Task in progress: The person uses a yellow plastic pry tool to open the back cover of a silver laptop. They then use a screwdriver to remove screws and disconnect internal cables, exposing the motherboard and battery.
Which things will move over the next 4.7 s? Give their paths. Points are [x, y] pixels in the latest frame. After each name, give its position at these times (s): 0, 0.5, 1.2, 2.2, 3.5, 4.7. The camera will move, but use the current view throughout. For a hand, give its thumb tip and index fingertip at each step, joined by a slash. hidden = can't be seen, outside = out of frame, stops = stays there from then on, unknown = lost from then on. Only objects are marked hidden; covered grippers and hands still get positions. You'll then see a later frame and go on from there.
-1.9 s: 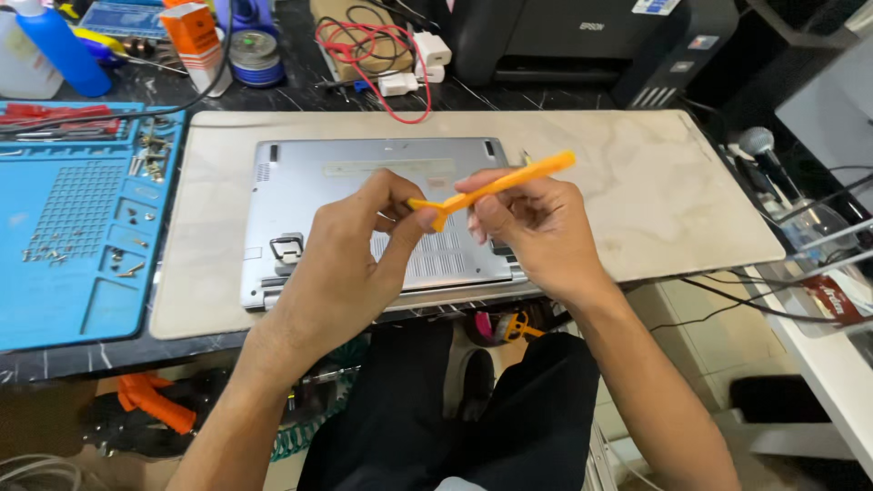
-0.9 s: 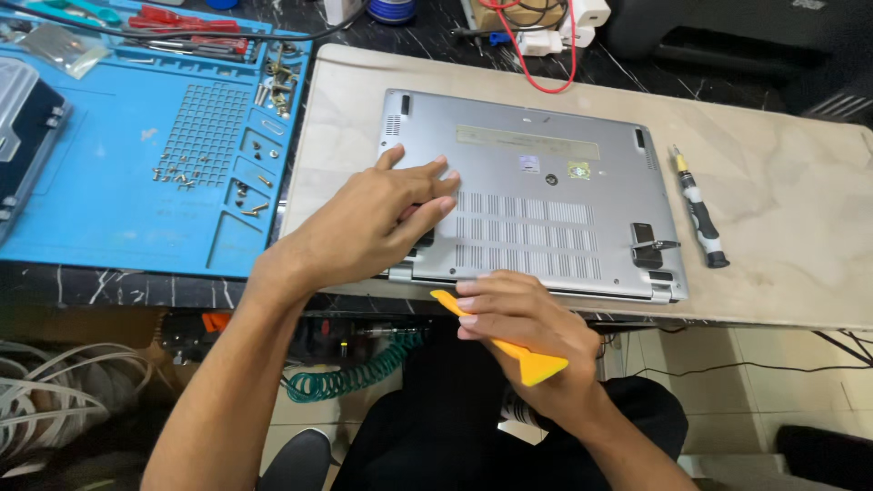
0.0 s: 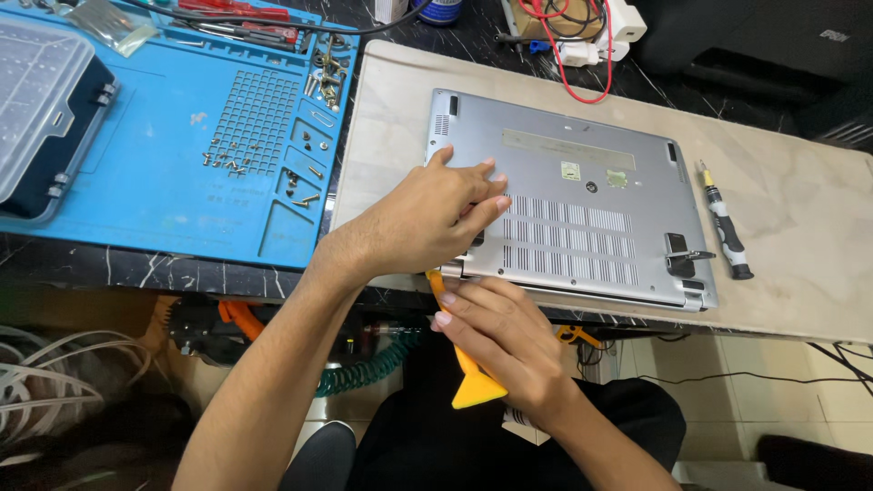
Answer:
yellow plastic pry tool: [461, 348] [442, 350] [428, 346] [455, 335] [469, 323] [77, 128]
plastic organizer box with clear lid: [34, 116] [34, 116] [34, 116] [34, 116] [34, 116] outside
left hand: [506, 205]/[471, 235] [502, 204]/[495, 209] [502, 204]/[487, 215] [502, 211]/[462, 223] [342, 278]/[352, 245] [28, 179]/outside
right hand: [443, 324]/[438, 315] [426, 317]/[442, 332] [420, 315]/[427, 325] [447, 323]/[429, 319] [408, 338]/[404, 343] outside/[56, 163]

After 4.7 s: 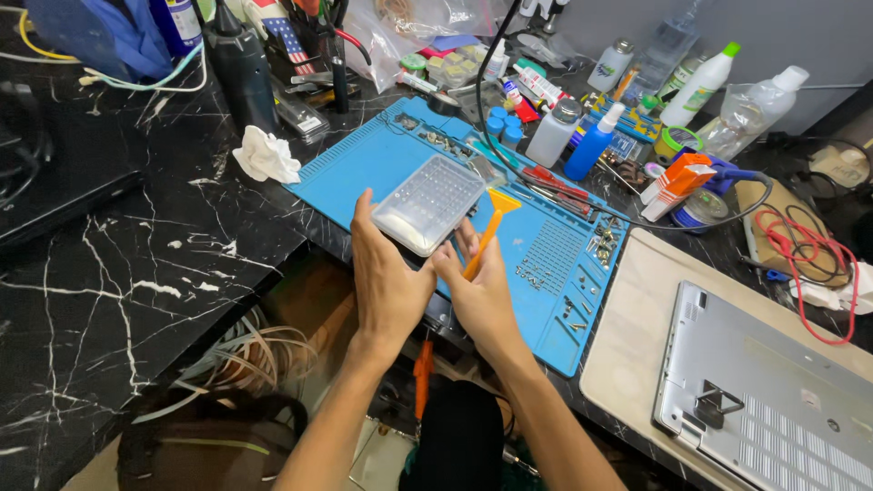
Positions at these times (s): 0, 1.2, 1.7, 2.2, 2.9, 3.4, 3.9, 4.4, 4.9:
yellow plastic pry tool: [486, 237] [573, 284] [393, 101] [380, 3] outside outside outside [369, 2] [377, 8]
plastic organizer box with clear lid: [427, 205] [489, 248] stops
small black cylindrical flashlight: [340, 82] [340, 82] [340, 82] [340, 82] [340, 82] [340, 82] [320, 78] [317, 127] [314, 130]
left hand: [442, 253]/[364, 188] [513, 297]/[448, 223] [341, 115]/[320, 98] [317, 82]/[266, 51] [322, 115]/[288, 80] [375, 114]/[313, 89] [331, 74]/[318, 75] [327, 126]/[316, 114] [331, 148]/[312, 126]
right hand: [431, 251]/[458, 249] [510, 300]/[537, 289] [334, 115]/[370, 131] [339, 45]/[366, 26] [318, 48]/[354, 25] [336, 58]/[365, 26] [331, 67]/[364, 40] [334, 74]/[358, 34] [328, 72]/[368, 37]

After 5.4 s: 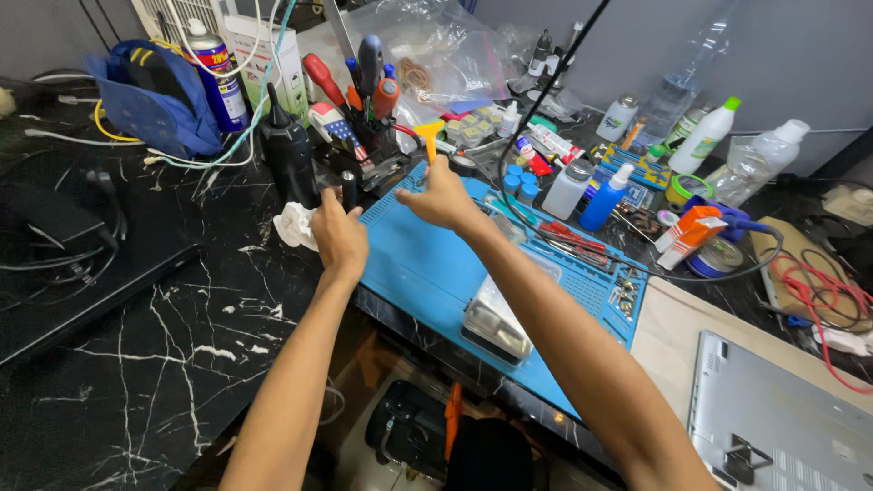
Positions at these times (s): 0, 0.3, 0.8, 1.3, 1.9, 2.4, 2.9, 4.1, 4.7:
yellow plastic pry tool: [431, 150] [434, 190] [551, 292] outside outside outside outside outside outside
left hand: [355, 210]/[342, 194] [363, 217]/[324, 190] [543, 292]/[543, 287] outside/[849, 490] [787, 478]/[743, 462] [794, 462]/[760, 485] [800, 465]/[734, 462] [762, 482]/[745, 480] [766, 481]/[761, 480]
right hand: [394, 195]/[423, 182] [400, 242]/[426, 225] [550, 301]/[519, 326] outside outside outside outside outside outside

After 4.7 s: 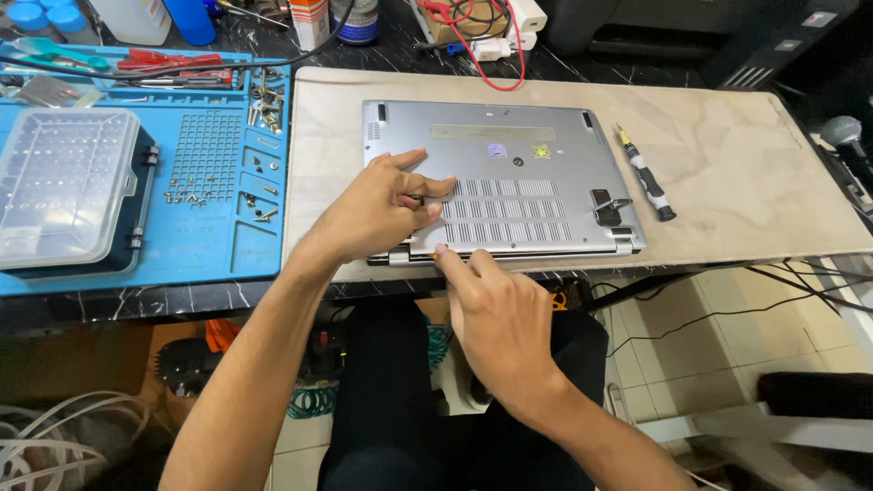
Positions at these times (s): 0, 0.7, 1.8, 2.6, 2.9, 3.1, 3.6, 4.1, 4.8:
yellow plastic pry tool: [439, 258] [515, 259] [575, 254] [572, 254] [572, 255] [570, 255] [577, 255] [594, 271] [614, 284]
left hand: [442, 212]/[443, 214] [444, 217]/[416, 233] [435, 220]/[395, 232] [553, 252]/[548, 202] [433, 184]/[408, 212] [439, 187]/[438, 184] [443, 193]/[444, 192] [636, 203]/[602, 193] [643, 186]/[596, 222]
right hand: [459, 282]/[443, 260] [527, 279]/[520, 267] [598, 281]/[575, 258] [594, 288]/[580, 246] [597, 286]/[581, 247] [603, 285]/[580, 246] [602, 281]/[587, 245] [600, 288]/[589, 288] [625, 306]/[596, 245]

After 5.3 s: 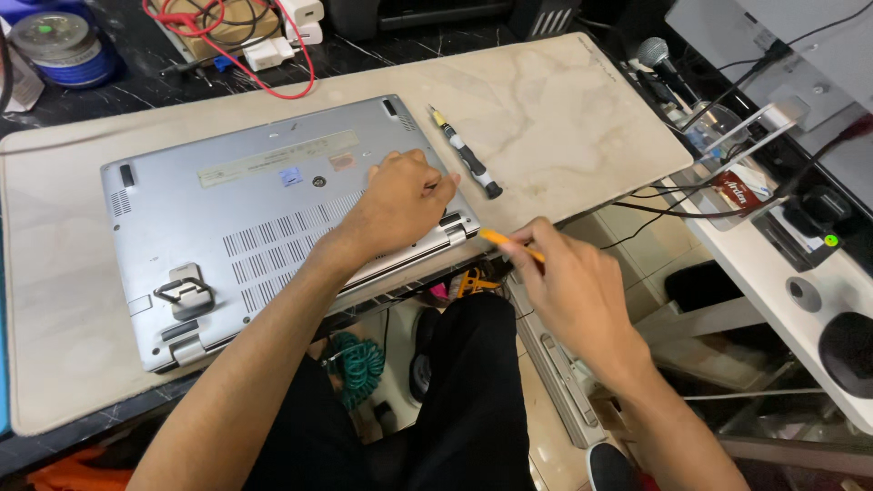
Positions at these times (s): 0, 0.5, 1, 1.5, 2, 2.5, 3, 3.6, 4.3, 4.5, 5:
yellow plastic pry tool: [518, 247] [507, 209] [486, 195] [485, 191] [489, 182] [486, 177] [489, 173] [471, 173] [481, 155] [472, 157] [481, 153]
left hand: [453, 177]/[423, 214] [448, 191]/[414, 216] [441, 192]/[408, 215] [439, 193]/[414, 218] [432, 195]/[411, 219] [431, 201]/[419, 226] [443, 197]/[414, 219] [445, 193]/[413, 219] stops
right hand: [507, 252]/[513, 246] [496, 210]/[490, 206] [484, 194]/[486, 188] [480, 190]/[494, 191] [483, 185]/[497, 188] [475, 182]/[490, 186] [474, 186]/[492, 185] [462, 178]/[480, 176] [460, 168]/[477, 164] stops

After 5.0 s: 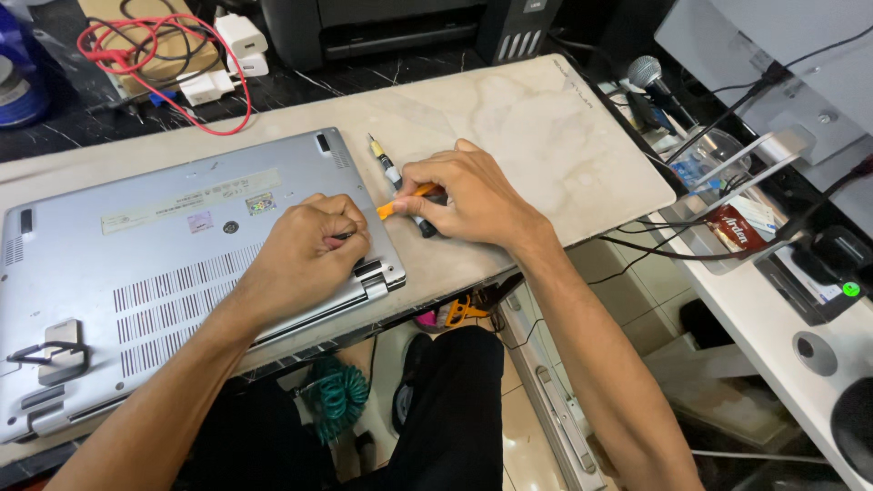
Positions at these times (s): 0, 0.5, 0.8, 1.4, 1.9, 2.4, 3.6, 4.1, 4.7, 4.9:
yellow plastic pry tool: [416, 195] [410, 197] [409, 197] [389, 174] [376, 161] [361, 131] [332, 113] [364, 145] [329, 311] [332, 306]
left hand: [367, 235]/[326, 267] [367, 234]/[336, 269] [367, 235]/[341, 268] [371, 237]/[342, 267] [370, 235]/[346, 264] [373, 240]/[339, 263] outside outside [62, 89]/[115, 127] [78, 99]/[116, 125]
right hand: [391, 212]/[408, 208] [393, 209]/[414, 208] [390, 212]/[412, 210] [380, 182]/[394, 178] [369, 166]/[386, 160] [356, 139]/[370, 134] [302, 136]/[315, 132] [339, 164]/[368, 180] [290, 326]/[352, 325] [291, 326]/[357, 317]

